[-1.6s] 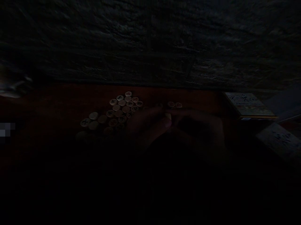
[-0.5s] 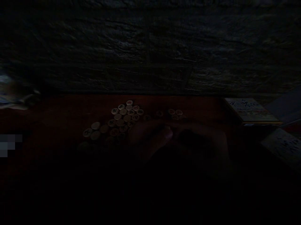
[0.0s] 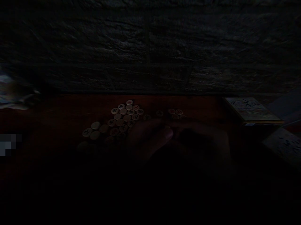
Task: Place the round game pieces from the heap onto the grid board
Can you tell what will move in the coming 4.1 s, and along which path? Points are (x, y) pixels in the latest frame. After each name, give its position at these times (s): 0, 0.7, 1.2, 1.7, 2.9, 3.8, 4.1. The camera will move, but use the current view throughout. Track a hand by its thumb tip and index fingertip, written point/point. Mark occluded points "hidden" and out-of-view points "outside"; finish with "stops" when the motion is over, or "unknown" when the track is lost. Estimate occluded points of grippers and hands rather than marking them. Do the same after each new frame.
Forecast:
round wooden game piece with black character: (170, 131) (168, 129) (168, 128) (168, 127) (168, 126) (171, 128) (170, 123)
left hand: (176, 129)/(183, 132) (171, 124)/(176, 132) (168, 121)/(173, 130) unknown
right hand: (167, 140)/(164, 126) (166, 138)/(166, 124) (166, 137)/(167, 124) (168, 135)/(166, 121) (170, 134)/(164, 119) (169, 133)/(165, 122) (172, 131)/(164, 115)

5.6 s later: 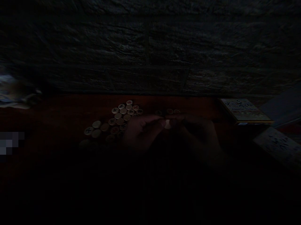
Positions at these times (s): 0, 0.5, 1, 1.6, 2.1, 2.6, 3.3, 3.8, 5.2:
left hand: (167, 119)/(171, 125) (172, 123)/(174, 122) (167, 120)/(171, 125) (168, 122)/(171, 123) (169, 123)/(173, 122) (168, 124)/(172, 124) (168, 119)/(168, 120) (169, 120)/(172, 123) (152, 151)/(161, 147)
right hand: (171, 123)/(165, 122) (168, 124)/(162, 118) (167, 131)/(164, 120) (171, 123)/(164, 116) (168, 125)/(163, 121) (167, 126)/(163, 121) (169, 130)/(164, 115) (166, 134)/(163, 118) unknown

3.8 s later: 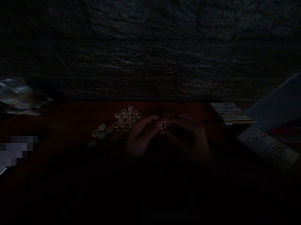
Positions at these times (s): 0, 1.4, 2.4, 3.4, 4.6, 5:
left hand: (165, 121)/(167, 124) (151, 146)/(158, 143) (147, 143)/(154, 141) (150, 124)/(152, 128) (153, 129)/(156, 133) (152, 129)/(156, 134)

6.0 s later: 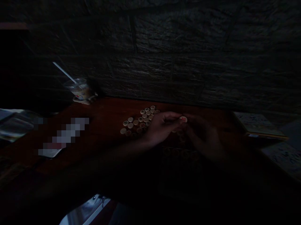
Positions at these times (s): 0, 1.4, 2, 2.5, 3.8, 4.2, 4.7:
round wooden game piece with red character: (183, 119) (185, 124) (184, 126) (183, 125) (184, 125) (185, 125) (183, 127)
left hand: (188, 121)/(184, 119) (185, 125)/(187, 122) (187, 126)/(188, 123) (187, 127)/(188, 123) (185, 124)/(187, 120) (188, 127)/(189, 123) (185, 123)/(186, 123)
right hand: (184, 125)/(182, 117) (183, 125)/(183, 130) (182, 125)/(182, 129) (182, 125)/(183, 131) (179, 131)/(182, 127) (181, 127)/(182, 130) (182, 126)/(182, 131)

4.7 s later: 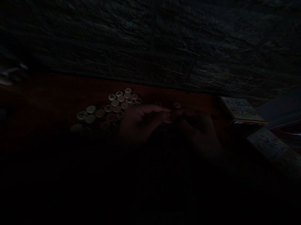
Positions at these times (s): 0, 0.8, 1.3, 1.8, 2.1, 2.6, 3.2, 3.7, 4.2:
left hand: (172, 112)/(173, 112) (173, 114)/(172, 110) (172, 112)/(174, 112) (169, 108)/(170, 108) (174, 112)/(171, 110) (172, 108)/(168, 115) (179, 115)/(178, 113) stops
right hand: (167, 116)/(167, 122) (167, 115)/(164, 119) (162, 123)/(170, 117) (168, 115)/(168, 113) (163, 124)/(168, 113) (166, 123)/(170, 112) (165, 125)/(169, 113) (168, 125)/(168, 111) (166, 124)/(167, 110)

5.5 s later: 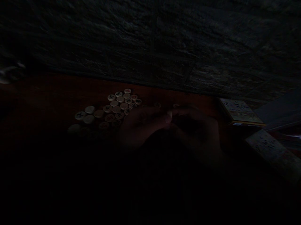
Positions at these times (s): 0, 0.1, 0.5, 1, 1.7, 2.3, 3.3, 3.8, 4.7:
left hand: (177, 115)/(173, 122) (178, 116)/(174, 122) (176, 113)/(174, 122) (176, 113)/(173, 124) (176, 113)/(176, 124) (177, 114)/(175, 123) (174, 107)/(177, 117) (178, 114)/(177, 124) (178, 113)/(181, 119)

